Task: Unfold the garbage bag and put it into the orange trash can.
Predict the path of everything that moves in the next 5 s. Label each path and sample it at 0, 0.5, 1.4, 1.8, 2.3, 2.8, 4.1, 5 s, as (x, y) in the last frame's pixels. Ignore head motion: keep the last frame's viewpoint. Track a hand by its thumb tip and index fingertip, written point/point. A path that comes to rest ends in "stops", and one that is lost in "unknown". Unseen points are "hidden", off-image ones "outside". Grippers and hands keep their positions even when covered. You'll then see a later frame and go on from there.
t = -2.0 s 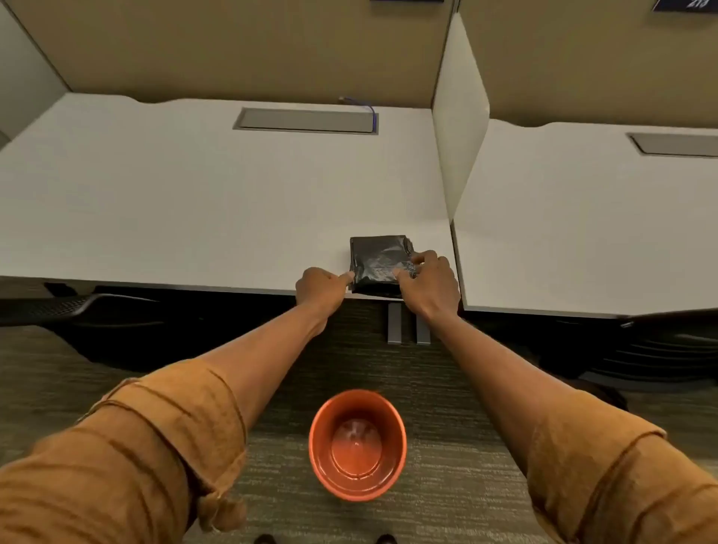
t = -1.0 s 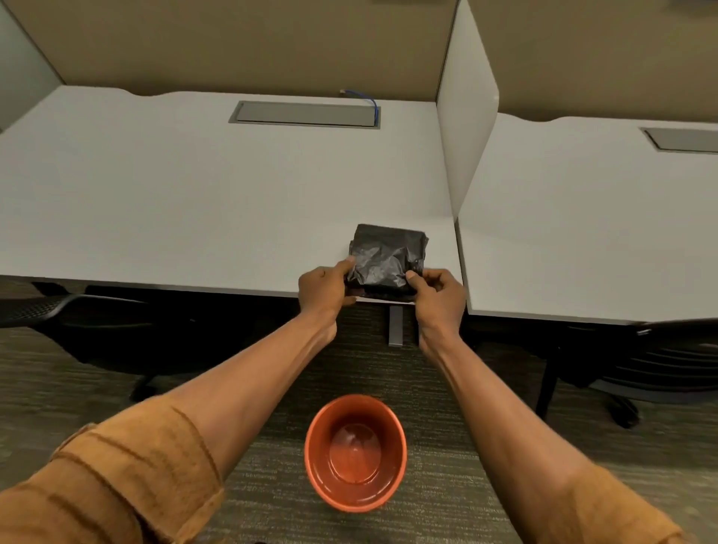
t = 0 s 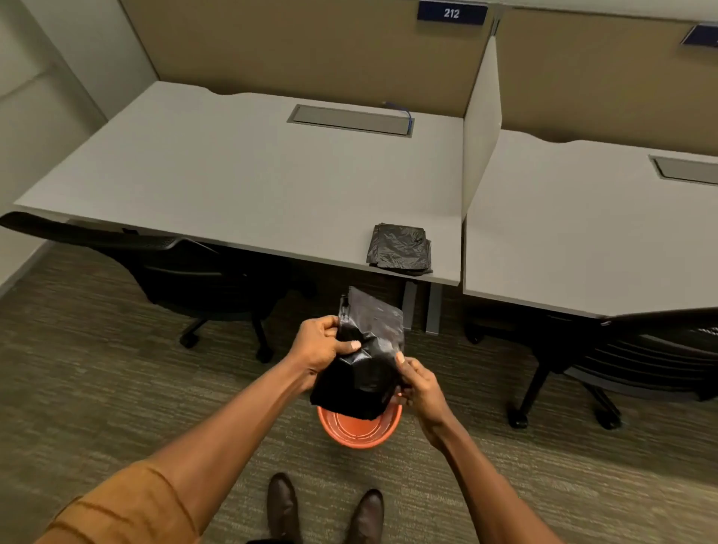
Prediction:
black garbage bag: (361, 353) (339, 340) (305, 335) (309, 312) (322, 331) (326, 338) (352, 351) (360, 365)
left hand: (359, 351)/(357, 331) (320, 334)/(320, 330) (284, 317)/(280, 300) (311, 332)/(303, 309) (322, 346)/(317, 332) (287, 318)/(290, 341) (304, 331)/(302, 348) (295, 358)/(287, 362)
right hand: (392, 358)/(386, 368) (363, 334)/(370, 322) (384, 321)/(369, 333) (341, 306)/(342, 321) (352, 324)/(355, 324) (358, 327)/(361, 329) (417, 343)/(412, 343) (423, 325)/(414, 335)

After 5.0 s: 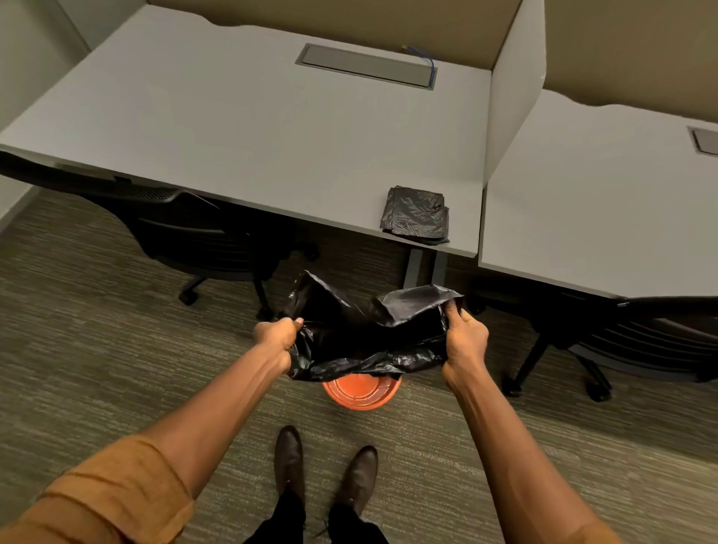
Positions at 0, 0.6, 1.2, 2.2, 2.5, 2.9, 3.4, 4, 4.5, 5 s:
black garbage bag: (374, 337) (368, 340) (368, 343) (355, 388) (353, 387) (350, 392) (356, 381) (357, 379) (360, 374) (360, 371)
left hand: (305, 325)/(296, 328) (285, 314)/(289, 322) (290, 313)/(298, 325) (304, 369)/(308, 377) (298, 370)/(308, 383) (301, 370)/(314, 380) (316, 345)/(327, 353) (315, 339)/(322, 336) (329, 331)/(326, 334) (333, 325)/(332, 329)
right hand: (444, 299)/(433, 309) (464, 312)/(454, 347) (449, 325)/(447, 359) (421, 395)/(407, 412) (409, 389)/(396, 398) (403, 396)/(395, 416) (413, 376)/(412, 384) (410, 366)/(410, 362) (406, 370)/(407, 368) (401, 339)/(402, 341)

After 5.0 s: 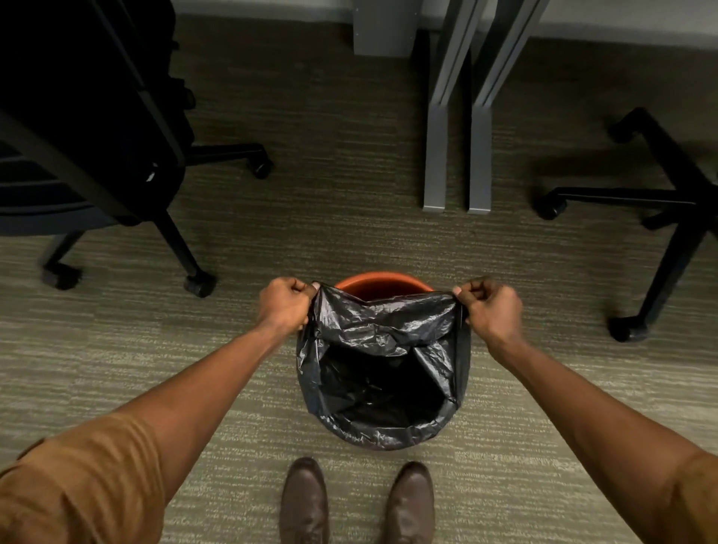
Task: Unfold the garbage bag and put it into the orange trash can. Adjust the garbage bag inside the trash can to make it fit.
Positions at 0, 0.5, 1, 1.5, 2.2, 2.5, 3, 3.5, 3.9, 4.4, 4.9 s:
orange trash can: (384, 288) (384, 288) (384, 288) (383, 361) (382, 360) (382, 360) (382, 360) (382, 360) (385, 363) (386, 359) (382, 357)
left hand: (313, 286)/(312, 294) (321, 276)/(314, 292) (304, 307)/(307, 312) (333, 342)/(310, 310) (373, 413)/(355, 377) (356, 411)/(342, 347) (362, 420)/(340, 343) (342, 344)/(331, 302) (309, 340)/(310, 298) (332, 344)/(308, 315) (277, 319)/(323, 335)
right hand: (454, 290)/(459, 294) (443, 285)/(444, 283) (447, 311)/(439, 322) (430, 335)/(444, 295) (399, 379)/(389, 355) (402, 389)/(379, 338) (408, 394)/(384, 332) (381, 319)/(362, 277) (384, 297)/(369, 270) (417, 315)/(437, 282) (419, 327)/(450, 299)

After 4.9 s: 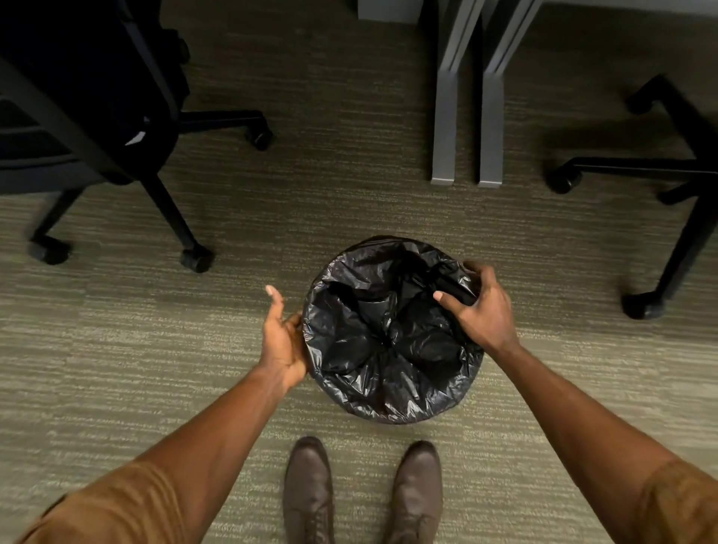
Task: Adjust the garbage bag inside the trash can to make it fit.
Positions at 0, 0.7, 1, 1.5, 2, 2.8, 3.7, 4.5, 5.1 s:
left hand: (282, 285)/(329, 307) (331, 349)/(332, 348) (287, 359)/(293, 355) (359, 289)/(344, 248) (333, 284)/(336, 254) (336, 279)/(327, 260) (345, 284)/(331, 275) (327, 332)/(311, 318) (347, 385)/(321, 374)
right hand: (434, 296)/(466, 268) (450, 340)/(475, 322) (448, 342)/(475, 329) (412, 293)/(404, 250) (400, 258)/(392, 235) (437, 288)/(461, 280) (428, 293)/(475, 271) (454, 336)/(492, 324) (438, 385)/(468, 380)

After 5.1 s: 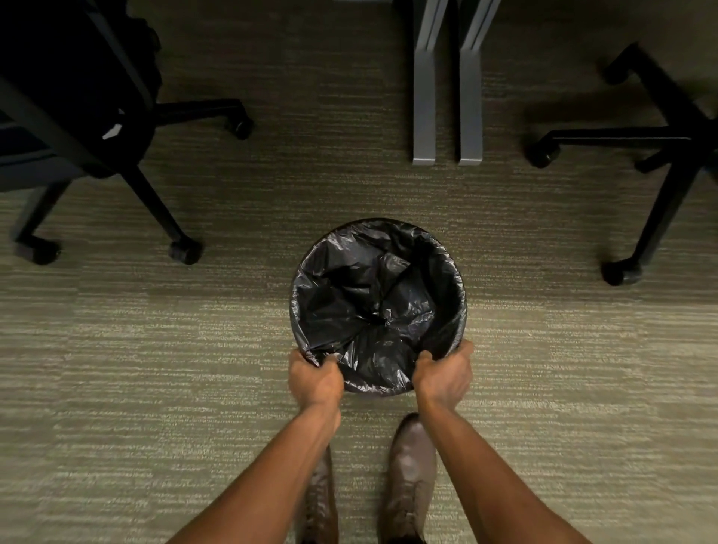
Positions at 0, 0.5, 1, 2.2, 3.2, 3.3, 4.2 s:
left hand: (335, 361)/(311, 352) (334, 344)/(323, 374) (364, 382)/(357, 376) (329, 322)/(332, 323) (311, 334)/(293, 317) (320, 327)/(287, 313) (383, 350)/(345, 331)
right hand: (422, 355)/(451, 349) (422, 339)/(458, 349) (401, 366)/(437, 363) (432, 348)/(446, 334) (424, 338)/(415, 333) (434, 328)/(418, 327) (375, 319)/(385, 304)

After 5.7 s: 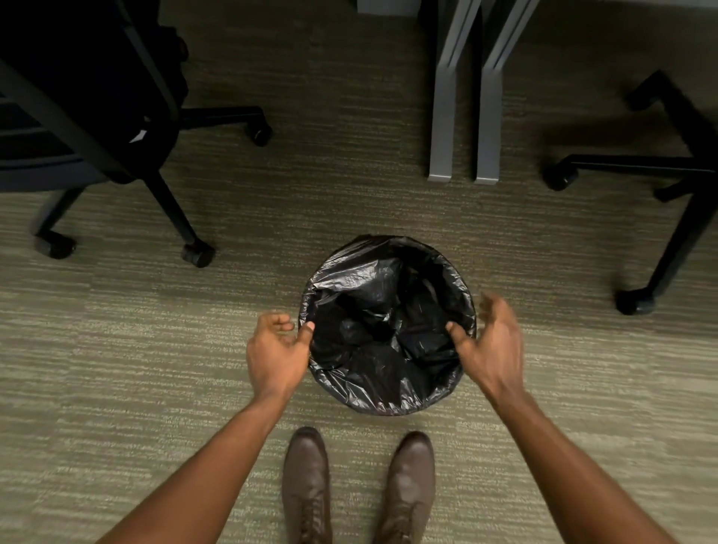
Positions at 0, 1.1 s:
black garbage bag: (387, 324) (421, 192)
orange trash can: (387, 324) (420, 196)
left hand: (309, 324)/(287, 319) (343, 201)/(333, 202)
right hand: (448, 326)/(484, 297) (486, 223)/(497, 214)

